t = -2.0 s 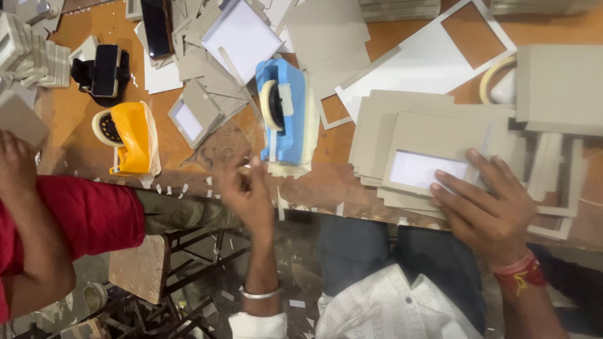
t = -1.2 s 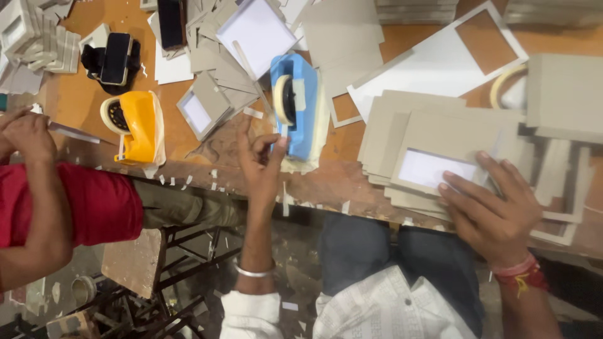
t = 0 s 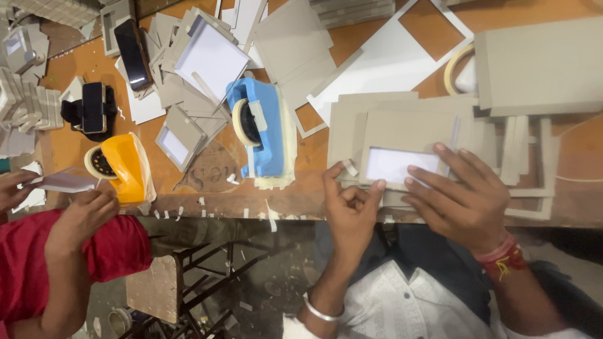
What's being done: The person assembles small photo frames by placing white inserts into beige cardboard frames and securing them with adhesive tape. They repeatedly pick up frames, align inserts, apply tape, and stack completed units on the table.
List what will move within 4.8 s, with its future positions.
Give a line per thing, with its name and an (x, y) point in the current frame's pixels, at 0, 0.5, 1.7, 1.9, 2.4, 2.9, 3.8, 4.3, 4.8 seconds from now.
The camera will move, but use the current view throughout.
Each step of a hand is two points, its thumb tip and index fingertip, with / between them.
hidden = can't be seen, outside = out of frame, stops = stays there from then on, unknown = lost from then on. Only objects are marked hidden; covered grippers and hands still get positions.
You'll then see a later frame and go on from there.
beige cardboard frame with white window: (410, 151) (404, 193) (422, 130) (412, 132) (393, 145) (402, 157) stops
small piece of masking tape: (350, 168) (345, 247) hidden hidden hidden hidden hidden (359, 184) (379, 207)
left hand: (379, 185)/(351, 165) (388, 243)/(340, 231) (395, 200)/(372, 157) (401, 201)/(367, 162) (379, 185)/(363, 155) (373, 186)/(369, 166) (354, 186)/(359, 157) (356, 180)/(357, 170) (396, 207)/(397, 212)
right hand: (405, 197)/(409, 185) (420, 229)/(424, 219) (424, 194)/(435, 128) (422, 183)/(437, 131) (420, 205)/(434, 163) (405, 209)/(398, 144) (413, 198)/(411, 160) (414, 201)/(409, 167) (410, 205)/(406, 171)

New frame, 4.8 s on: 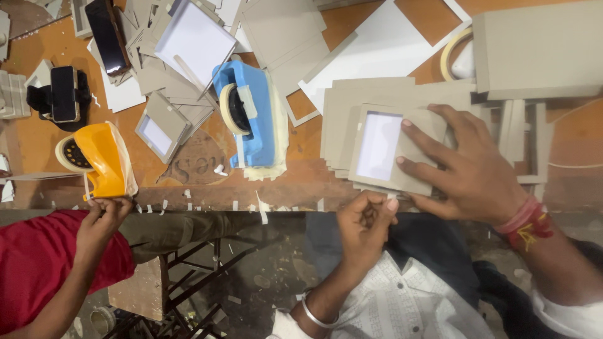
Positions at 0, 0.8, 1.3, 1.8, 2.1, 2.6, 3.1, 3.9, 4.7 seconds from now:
beige cardboard frame with white window: (396, 149) (400, 205) (392, 198) (427, 155) (426, 146) (429, 144) (429, 146) (417, 148) (428, 152)
small piece of masking tape: (377, 201) (415, 244) hidden hidden hidden hidden hidden hidden hidden
left hand: (393, 201)/(394, 205) (416, 238)/(400, 222) (387, 241)/(379, 228) (363, 206)/(355, 202) (373, 185)/(357, 159) (380, 182)/(382, 177) (358, 191)/(355, 185) (239, 160)/(236, 158) (245, 184)/(206, 176)
right hand: (407, 198)/(403, 163) (423, 257)/(410, 212) (401, 249)/(405, 214) (415, 211)/(415, 169) (400, 184)/(408, 131) (406, 190)/(420, 183) (405, 190)/(421, 186) (403, 192)/(415, 187) (409, 196)/(422, 191)

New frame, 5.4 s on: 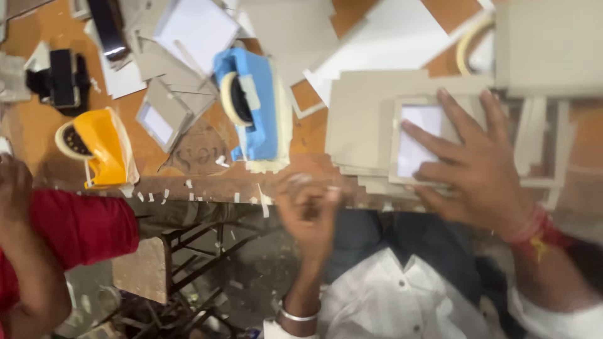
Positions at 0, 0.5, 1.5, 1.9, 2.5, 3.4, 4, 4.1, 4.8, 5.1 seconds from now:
beige cardboard frame with white window: (437, 140) (433, 148) (430, 147) (433, 159) (397, 147) (395, 139) (401, 138) (401, 138) (401, 140) (402, 143)
small piece of masking tape: (298, 179) (376, 142) (351, 186) (346, 181) (360, 184) (358, 186) (309, 161) (311, 160) (313, 171) (380, 193)
left hand: (332, 192)/(300, 176) (391, 186)/(373, 139) (390, 206)/(349, 185) (383, 200)/(345, 178) (419, 224)/(368, 183) (393, 214)/(364, 192) (349, 175)/(309, 160) (350, 175)/(312, 157) (355, 183)/(320, 171) (380, 200)/(381, 203)
right hand: (413, 182)/(427, 182) (415, 195)/(429, 192) (411, 198)/(428, 194) (409, 202)/(428, 206) (421, 167)/(409, 154) (402, 206)/(406, 169) (412, 188)/(419, 182) (413, 187)/(417, 181) (417, 178)/(415, 175) (415, 180)/(417, 179)

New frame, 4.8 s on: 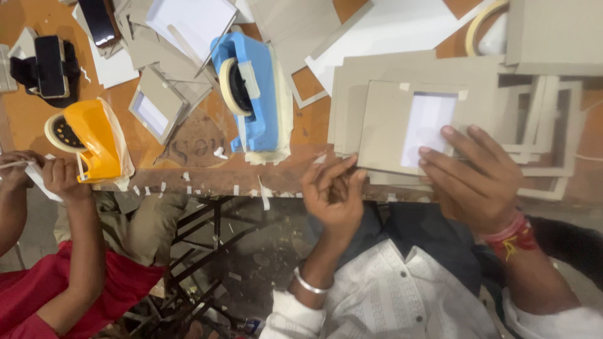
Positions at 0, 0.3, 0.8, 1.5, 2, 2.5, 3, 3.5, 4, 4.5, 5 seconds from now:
beige cardboard frame with white window: (413, 130) (413, 133) (416, 131) (409, 156) (402, 193) (410, 234) (486, 5) hidden hidden hidden hidden
flat beige and white cardboard blank with window: hidden hidden hidden (445, 107) (445, 107) (445, 107) (445, 107) (445, 107) (445, 107) (451, 124) (490, 220)
small piece of masking tape: (319, 159) (387, 183) (387, 188) (388, 195) (393, 223) (390, 240) (452, 39) hidden hidden hidden hidden
left hand: (361, 173)/(327, 159) (388, 191)/(387, 194) (391, 171)/(388, 183) (373, 189)/(376, 196) (403, 241)/(386, 222) (399, 254)/(388, 230) (324, 162)/(319, 155) (333, 155)/(326, 159) (339, 154)/(323, 144) (361, 169)/(330, 146) (373, 209)/(365, 211)
right hand: (427, 169)/(425, 166) (424, 171)/(427, 170) (428, 171)/(427, 166) (419, 204)/(435, 191) (419, 238)/(434, 217) (427, 263)/(442, 234) (518, 63)/(538, 49) outside (532, 145)/(541, 128) (514, 182)/(521, 178) (508, 233)/(508, 220)

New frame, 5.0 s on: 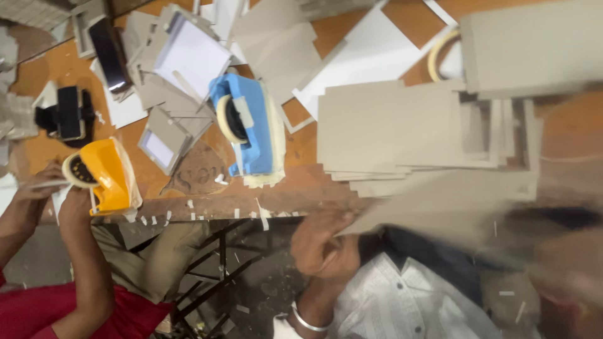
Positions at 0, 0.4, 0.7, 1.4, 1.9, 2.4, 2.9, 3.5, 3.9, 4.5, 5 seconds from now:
flat beige and white cardboard blank with window: (462, 221) (445, 179) (405, 194) (467, 130) (417, 112) (406, 114) stops
left hand: (357, 220)/(349, 221) (388, 232)/(381, 210) (384, 226)/(365, 198) (410, 229)/(411, 226) (381, 192)/(383, 194) (325, 197)/(317, 190) (236, 160)/(237, 159) (258, 198)/(258, 201) (255, 212)/(259, 222) (251, 222)/(255, 234) (239, 164)/(239, 165)
right hand: (485, 236)/(483, 223) (456, 227)/(448, 216) (431, 218)/(440, 200) (447, 198)/(474, 148) (383, 207)/(390, 166) (388, 201)/(389, 171) (391, 196)/(391, 169) (390, 199)/(396, 170) stops

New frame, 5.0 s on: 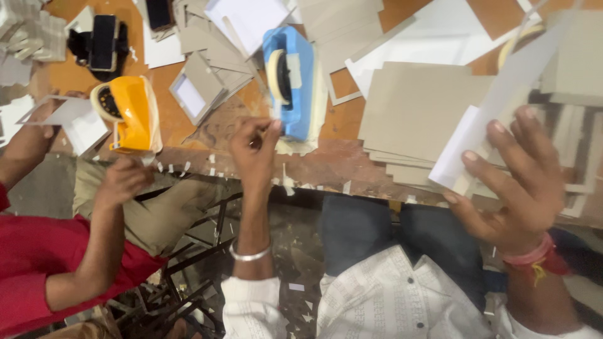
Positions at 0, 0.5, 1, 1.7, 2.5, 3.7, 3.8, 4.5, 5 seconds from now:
flat beige and white cardboard blank with window: (490, 100) (490, 99) (495, 99) (503, 98) (498, 100) (512, 92) (509, 91) (561, 95) (551, 109)
small piece of masking tape: hidden (250, 91) (266, 157) (400, 164) (420, 161) (382, 167) (386, 171) (419, 194) (457, 205)
left hand: (279, 124)/(279, 125) (270, 114)/(248, 94) (302, 161)/(271, 150) (443, 192)/(403, 160) (444, 184)/(420, 146) (416, 191)/(383, 161) (428, 197)/(386, 162) (467, 199)/(425, 169) (457, 206)/(444, 210)
right hand: (448, 183)/(467, 155) (446, 178)/(466, 150) (442, 188)/(461, 154) (434, 187)/(450, 160) (448, 187)/(459, 154) (452, 184)/(451, 181) (452, 189)/(460, 191) (464, 191)/(484, 187) (457, 195)/(470, 189)

